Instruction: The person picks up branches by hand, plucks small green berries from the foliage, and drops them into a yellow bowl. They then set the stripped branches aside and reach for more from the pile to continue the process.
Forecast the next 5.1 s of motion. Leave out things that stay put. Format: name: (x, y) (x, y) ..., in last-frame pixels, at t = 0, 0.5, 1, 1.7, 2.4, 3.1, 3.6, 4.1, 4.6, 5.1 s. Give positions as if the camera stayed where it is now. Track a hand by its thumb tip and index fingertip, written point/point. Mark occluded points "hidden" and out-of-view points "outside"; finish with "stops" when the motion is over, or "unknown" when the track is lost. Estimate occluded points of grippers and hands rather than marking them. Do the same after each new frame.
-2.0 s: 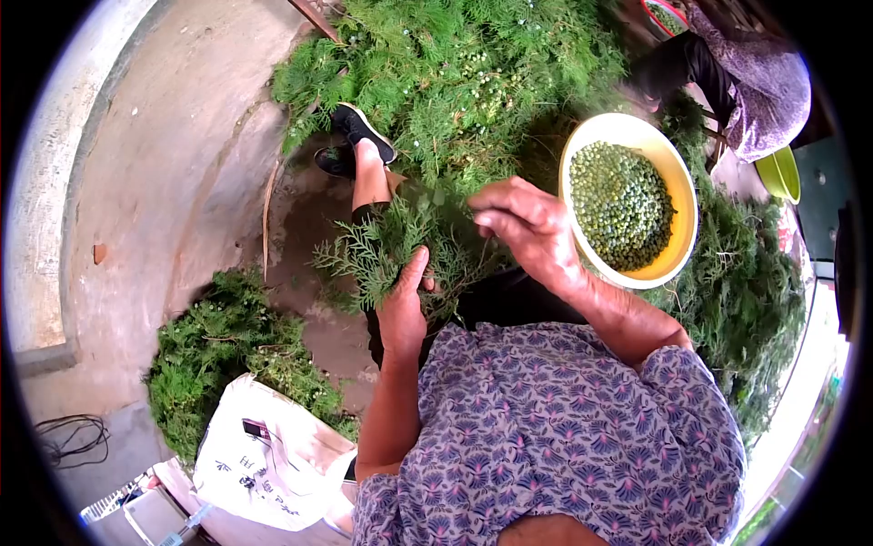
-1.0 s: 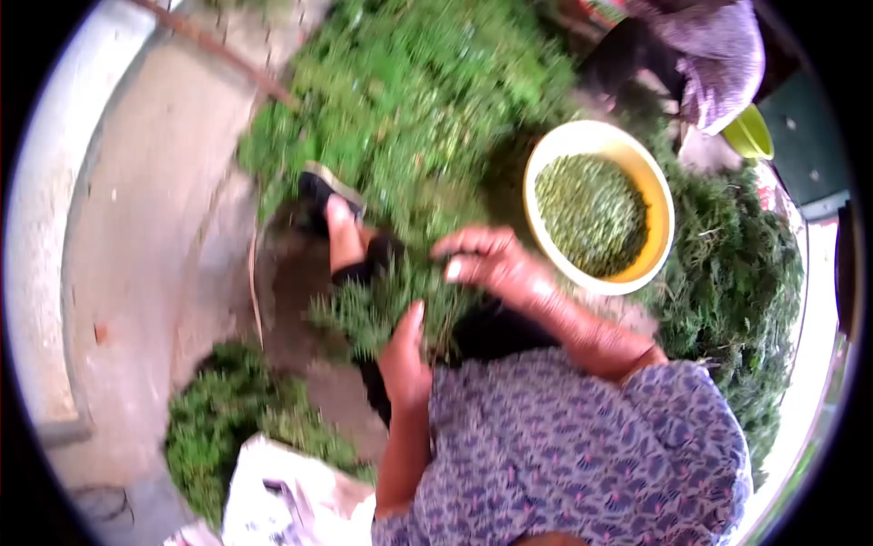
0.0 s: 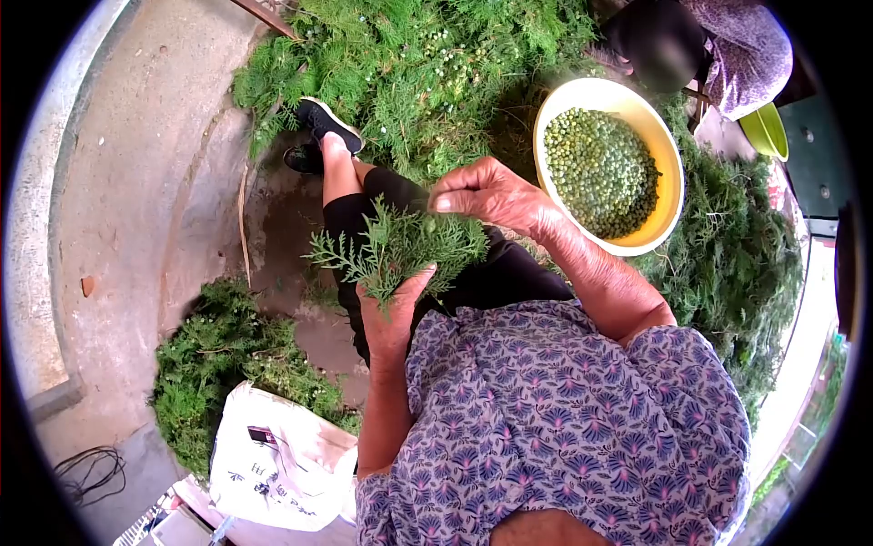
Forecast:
green cypress sprig: (402, 246) (415, 245) (387, 243) (403, 239) (448, 260) (417, 239) (398, 237) (381, 228) (376, 223) (393, 224)
left hand: (430, 264)/(420, 253) (436, 264)/(432, 255) (399, 247)/(392, 233) (424, 252)/(418, 240) (455, 283)/(455, 264) (424, 251)/(416, 250) (371, 240)/(379, 234) (378, 244)/(377, 226) (398, 256)/(388, 237) (418, 240)/(418, 235)
right hand: (437, 206)/(430, 207) (438, 221)/(440, 209) (450, 229)/(446, 240) (437, 235)/(433, 214) (439, 224)/(416, 215) (566, 142)/(568, 136) (616, 156)/(614, 144) (422, 258)/(434, 252) (413, 269)/(411, 253) (422, 230)/(408, 210)

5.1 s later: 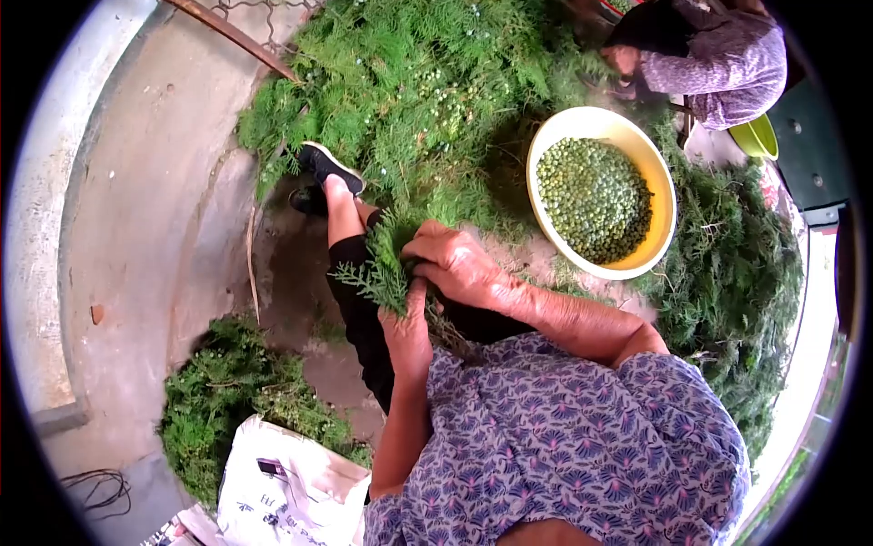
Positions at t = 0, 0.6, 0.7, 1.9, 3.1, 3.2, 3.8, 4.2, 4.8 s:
green cypress sprig: (396, 266) (431, 267) (433, 271) (372, 277) hidden hidden hidden hidden hidden
leafy cypress branch: hidden hidden hidden hidden hidden hidden (475, 214) (466, 211) (457, 178)
left hand: (419, 280)/(419, 275) (442, 280)/(440, 288) (442, 283)/(440, 289) (343, 272)/(338, 258) (333, 302)/(329, 298) (339, 294)/(332, 290) (339, 283)/(333, 278) stops
right hand: (423, 270)/(409, 252) (451, 255)/(450, 251) (460, 237)/(460, 228) (431, 298)/(435, 306) (547, 242)/(553, 229) (508, 237)/(520, 233) (529, 226)/(511, 217) (489, 196)/(490, 190) (488, 166)/(488, 168)

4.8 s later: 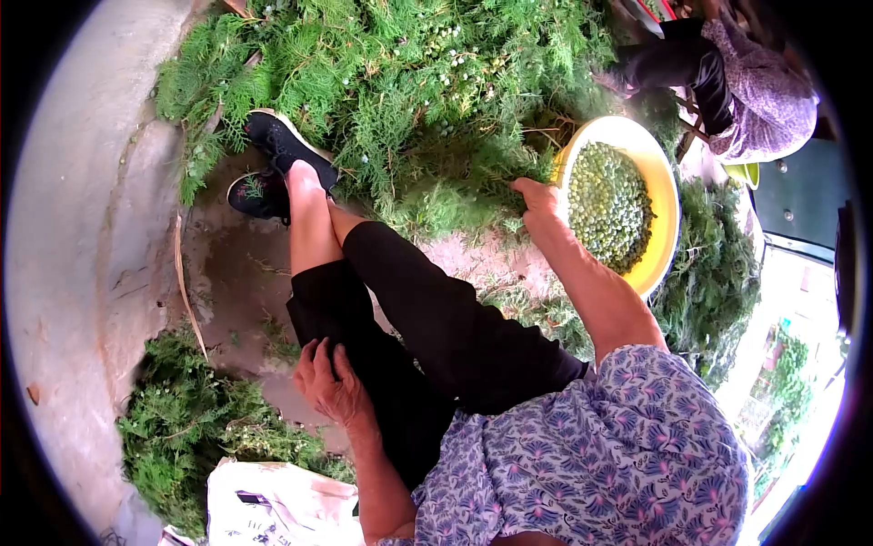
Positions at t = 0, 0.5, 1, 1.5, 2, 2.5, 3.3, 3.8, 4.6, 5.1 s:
leafy cypress branch: (467, 180) (465, 156) (439, 148) (424, 170) hidden hidden hidden hidden hidden hidden
bunch of cypress branches with berries: hidden hidden hidden (410, 134) (404, 147) (462, 132) (574, 300) (597, 337) (575, 382) (593, 393)
right hand: (518, 179)/(516, 179) (477, 98)/(482, 98) (460, 103)/(451, 87) (420, 166)/(396, 109) (418, 144)/(412, 128) (500, 95)/(496, 86) (607, 259)/(581, 207) (662, 229)/(647, 184) (602, 373)/(539, 253) (606, 358)/(587, 284)

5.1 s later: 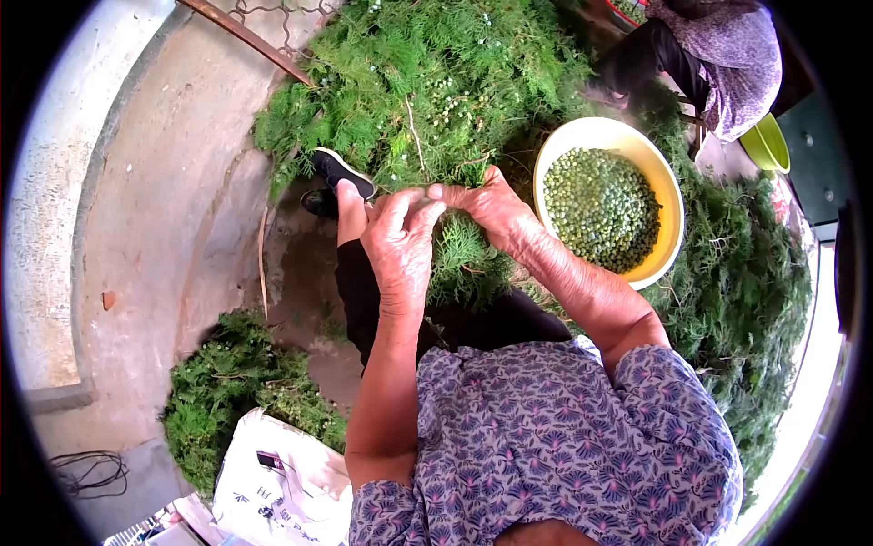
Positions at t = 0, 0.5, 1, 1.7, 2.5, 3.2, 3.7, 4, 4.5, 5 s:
bunch of cypress branches with berries: (461, 243) (464, 209) (446, 194) (423, 208) (435, 178) (458, 164) (509, 172) (505, 182) (509, 198) hidden
left hand: (436, 206)/(423, 196) (364, 202)/(370, 194) (405, 238)/(392, 206) (410, 243)/(407, 227) (423, 252)/(429, 246) (435, 259)/(444, 260) (446, 261)/(455, 262) (463, 243)/(454, 216) (516, 291)/(516, 273) (372, 287)/(392, 280)
right hand: (430, 189)/(445, 173) (478, 129)/(464, 139) (470, 127)/(462, 136) (444, 143)/(435, 148) (482, 124)/(482, 144) (492, 110)/(474, 109) (519, 122)/(499, 119) (512, 131)/(489, 125) (519, 142)/(501, 138) (649, 362)/(650, 357)

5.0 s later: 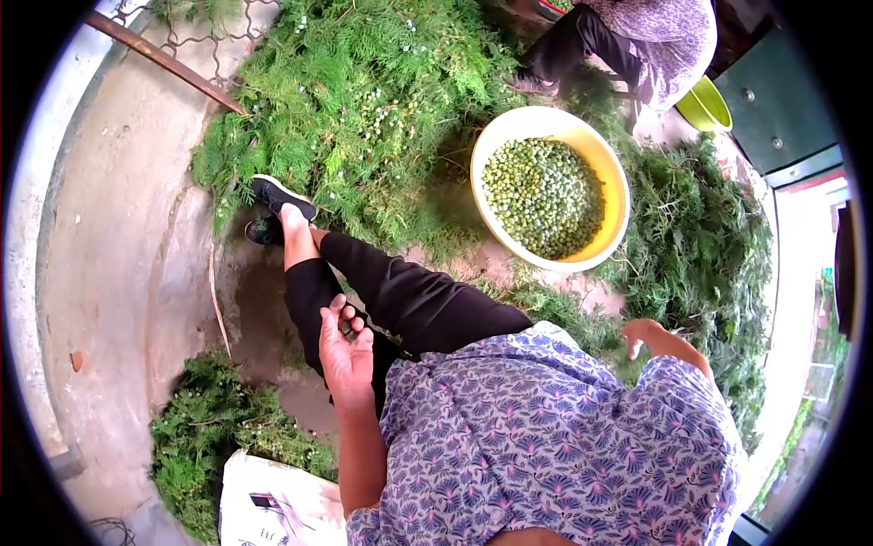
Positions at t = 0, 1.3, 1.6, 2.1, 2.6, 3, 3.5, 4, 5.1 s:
left hand: (324, 309)/(343, 298) (200, 484)/(186, 470) unknown
right hand: (617, 334)/(618, 329) (548, 236)/(545, 238) (511, 259)/(510, 261) (526, 268)/(524, 267) (541, 277)/(538, 280) (552, 288)/(549, 293) (561, 293)/(560, 298) (561, 235)/(562, 243) (467, 207)/(484, 222)

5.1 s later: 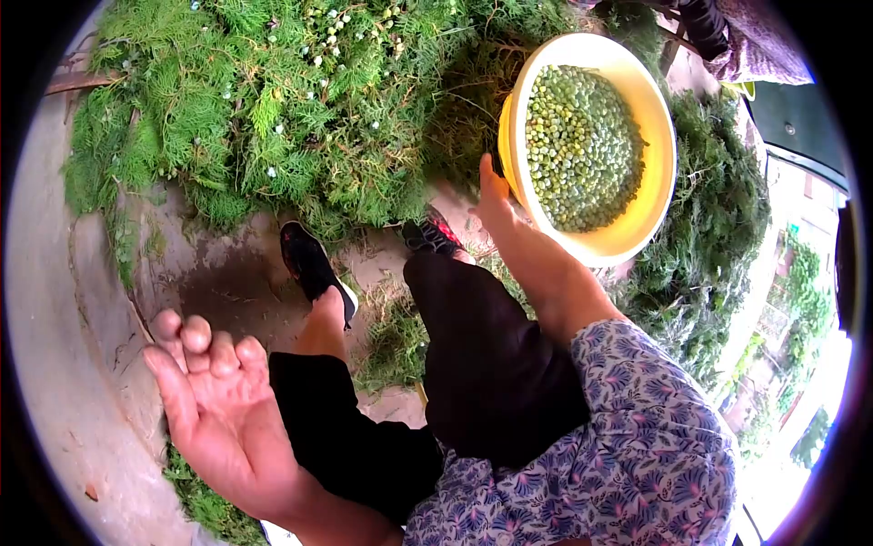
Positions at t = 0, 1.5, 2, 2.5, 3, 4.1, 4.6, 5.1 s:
large cypress branch: (436, 136) (358, 122) (325, 125) (368, 110) (366, 138) (315, 154) (315, 154) (309, 145)
left hand: (148, 355)/(169, 319) (100, 341)/(105, 318) (87, 358)/(91, 337) unknown
right hand: (478, 161)/(495, 173) (388, 89)/(423, 84) (324, 49)/(395, 40) (398, 52)/(427, 39) (389, 88)/(444, 33) (261, 55)/(270, 19) (435, 161)/(413, 149) (391, 141)/(389, 142)

